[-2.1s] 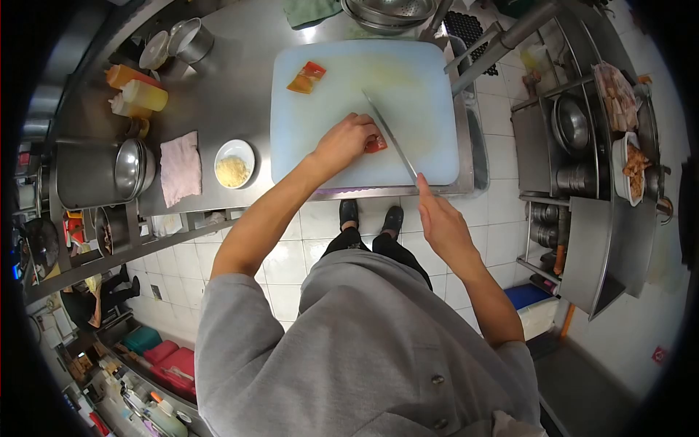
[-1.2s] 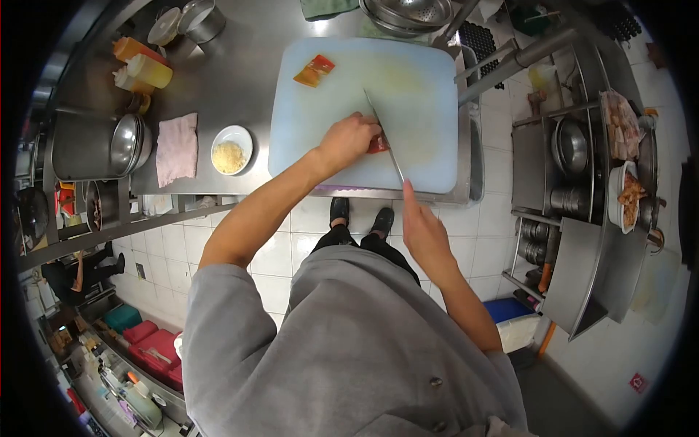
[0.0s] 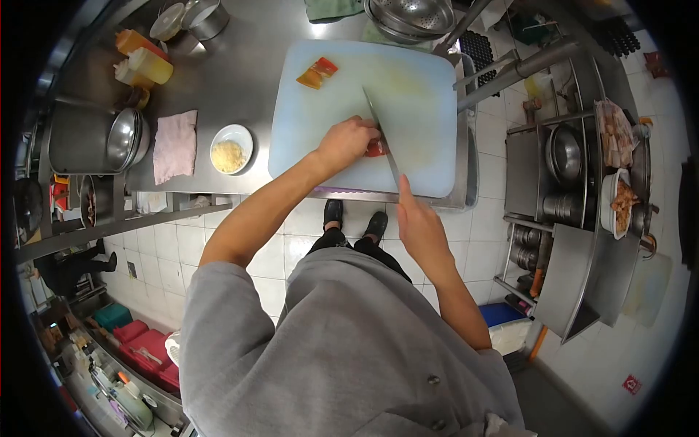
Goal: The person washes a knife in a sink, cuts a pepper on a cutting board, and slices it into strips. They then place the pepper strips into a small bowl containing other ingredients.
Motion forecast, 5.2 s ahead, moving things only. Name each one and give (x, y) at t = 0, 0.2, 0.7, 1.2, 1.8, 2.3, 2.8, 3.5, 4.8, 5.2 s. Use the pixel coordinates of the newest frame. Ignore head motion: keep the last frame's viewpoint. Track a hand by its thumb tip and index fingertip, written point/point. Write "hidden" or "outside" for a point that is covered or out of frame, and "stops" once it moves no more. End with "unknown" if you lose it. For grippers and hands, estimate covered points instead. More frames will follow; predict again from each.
long knife with yellow handle: (391, 156) (388, 152) (386, 151) (384, 150) (383, 152) (381, 150) (378, 147) (374, 145) (368, 149) (365, 139)
red pepper piece: (375, 146) (374, 146) (374, 148) (373, 148) (371, 148) (368, 149) (365, 149) (363, 150) (359, 147) (358, 148)
left hand: (365, 147)/(374, 142) (368, 146)/(373, 144) (368, 148)/(372, 147) (364, 150)/(373, 144) (362, 151)/(370, 145) (359, 151)/(366, 145) (359, 150)/(366, 146) (360, 150)/(363, 146) (352, 142)/(358, 141) (351, 145)/(358, 144)
right hand: (398, 209)/(404, 178) (395, 208)/(403, 177) (393, 205)/(399, 175) (390, 206)/(398, 177) (384, 205)/(394, 174) (379, 201)/(390, 170) (376, 198)/(386, 167) (372, 201)/(386, 171) (364, 196)/(377, 164) (361, 195)/(376, 163)

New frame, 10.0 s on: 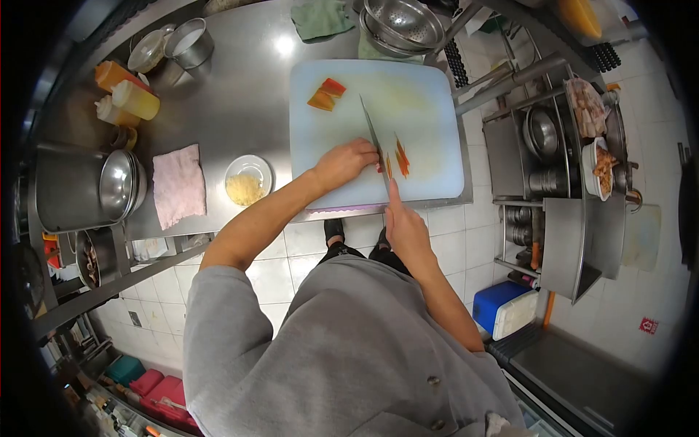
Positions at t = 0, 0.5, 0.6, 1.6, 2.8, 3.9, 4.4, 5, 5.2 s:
long knife with yellow handle: (384, 165) (385, 171) (384, 169) (383, 168) (456, 244) (400, 194) (396, 194) (393, 190) (392, 185)
red pepper piece: (379, 166) (379, 165) (379, 165) (379, 166) (403, 158) stops
red and yellow-green pepper piece: (327, 95) (327, 95) (327, 95) (327, 95) (327, 95) (375, 165) stops
left hand: (364, 164)/(375, 162) (372, 166)/(375, 161) (372, 166)/(376, 161) (372, 167)/(373, 162) (387, 138)/(386, 114) (373, 165)/(377, 159) stops
right hand: (390, 215)/(397, 183) (388, 218)/(397, 187) (390, 219)/(399, 188) (384, 220)/(392, 188) (464, 314)/(474, 284) (405, 249)/(412, 217) (397, 246)/(407, 216) (394, 241)/(404, 210) (393, 234)/(402, 203)

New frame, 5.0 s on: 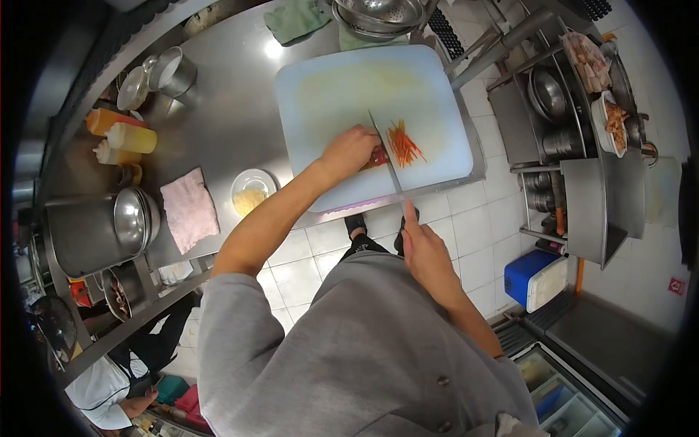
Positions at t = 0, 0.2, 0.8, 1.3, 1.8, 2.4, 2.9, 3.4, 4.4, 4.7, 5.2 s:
long knife with yellow handle: (396, 180) (395, 175) (391, 173) (385, 162) (384, 167) (383, 166) (384, 176) (380, 170) (376, 166) stops
red and yellow-green pepper piece: (376, 157) (374, 157) (373, 157) (371, 157) (370, 159) (369, 159) (368, 158) (366, 159) (361, 161) stops
left hand: (372, 156)/(373, 150) (372, 156)/(373, 151) (367, 152)/(372, 150) (365, 153)/(370, 151) (367, 158)/(369, 156) (361, 156)/(369, 153) (358, 153)/(364, 152) (357, 152)/(363, 148) (360, 155)/(362, 152) (361, 156)/(361, 152) (351, 161)/(354, 160)
right hand: (405, 233)/(411, 199) (404, 225)/(408, 192) (399, 220)/(404, 186) (392, 217)/(398, 184) (394, 225)/(399, 192) (393, 224)/(399, 189) (395, 226)/(398, 192) (391, 216)/(394, 181) (387, 222)/(392, 188) (386, 224)/(391, 190) (387, 219)/(389, 183)

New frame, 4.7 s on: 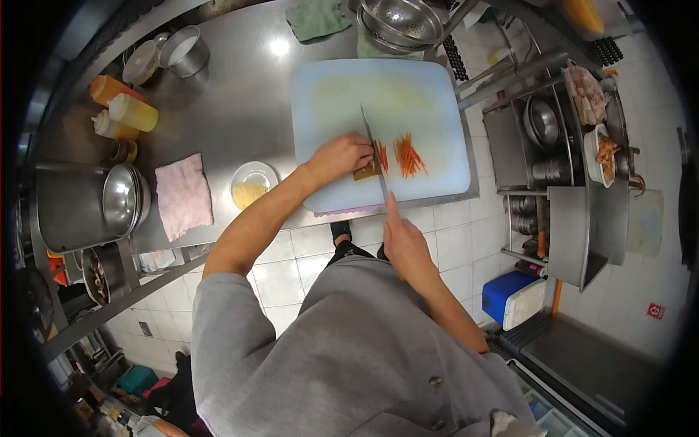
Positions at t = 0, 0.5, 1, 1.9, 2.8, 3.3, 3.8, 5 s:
long knife with yellow handle: (382, 175) (380, 173) (378, 166) (374, 165) (370, 164) (371, 170) (375, 178) (371, 178)
left hand: (368, 162)/(368, 158) (359, 166)/(361, 165) (358, 165)/(363, 164) (355, 165)/(361, 163) (353, 166)/(361, 163) (354, 168)/(360, 164) (348, 164)/(359, 160) (348, 163)/(356, 160)
right hand: (387, 231)/(395, 198) (388, 226)/(394, 191) (387, 221)/(392, 188) (384, 217)/(390, 185) (382, 216)/(386, 184) (383, 226)/(387, 193) stops

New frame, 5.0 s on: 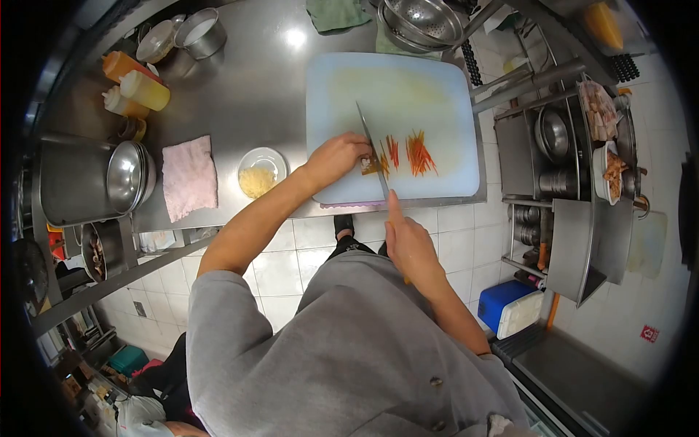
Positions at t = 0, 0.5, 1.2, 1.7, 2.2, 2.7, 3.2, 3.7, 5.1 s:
long knife with yellow handle: (381, 173) (377, 162) (378, 170) (378, 163) (396, 178) (386, 161) (388, 170) stops
right hand: (389, 223)/(396, 190) (382, 215)/(391, 181) (383, 223)/(391, 190) (387, 212)/(395, 181) (405, 232)/(409, 198) (394, 216)/(401, 184) (395, 226)/(403, 192) (394, 221)/(402, 188) (394, 226)/(401, 194)

